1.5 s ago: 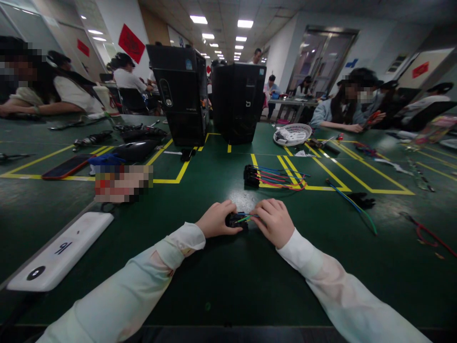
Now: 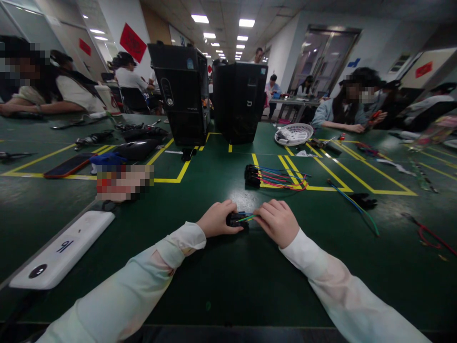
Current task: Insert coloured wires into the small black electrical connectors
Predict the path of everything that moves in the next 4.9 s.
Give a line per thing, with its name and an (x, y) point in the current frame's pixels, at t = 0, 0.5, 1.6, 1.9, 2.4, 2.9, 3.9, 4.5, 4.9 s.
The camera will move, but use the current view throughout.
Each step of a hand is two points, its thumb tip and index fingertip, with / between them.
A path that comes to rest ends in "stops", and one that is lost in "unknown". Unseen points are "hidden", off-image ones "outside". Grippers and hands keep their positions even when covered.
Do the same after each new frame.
yellow-green wire with metal terminal: (251, 216) (251, 216) (252, 217) (248, 222) stops
right hand: (254, 218)/(255, 217) (255, 216)/(256, 216) (256, 215)/(258, 215) (250, 226)/(251, 224) (251, 224)/(252, 223) (249, 228)/(250, 224) (253, 221)/(255, 222) stops

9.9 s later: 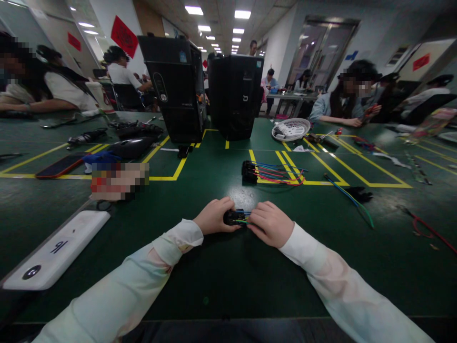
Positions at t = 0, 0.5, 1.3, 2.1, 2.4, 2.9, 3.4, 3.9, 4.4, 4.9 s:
yellow-green wire with metal terminal: (246, 222) (247, 220) (248, 217) (249, 224) (249, 218) (251, 224) (251, 214) (246, 230) (248, 245) (248, 245)
right hand: (248, 224)/(251, 224) (249, 221)/(253, 221) (251, 219)/(253, 219) (251, 225)/(253, 224) (251, 220)/(253, 219) (251, 225)/(254, 224) (252, 214)/(258, 214) (247, 233)/(251, 232) (248, 226)/(248, 226) (255, 214)/(254, 212)

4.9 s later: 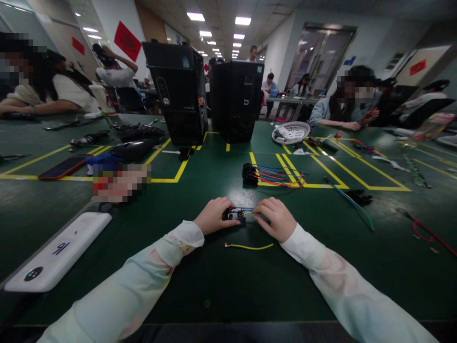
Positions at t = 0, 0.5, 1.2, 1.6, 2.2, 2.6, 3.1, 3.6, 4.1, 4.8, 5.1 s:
right hand: (256, 217)/(254, 214) (257, 218)/(258, 218) (256, 216)/(255, 219) (255, 217)/(258, 221) (254, 216)/(257, 221) (255, 217)/(258, 221) (256, 217)/(257, 221) (257, 215)/(260, 223) (257, 216)/(258, 225) stops

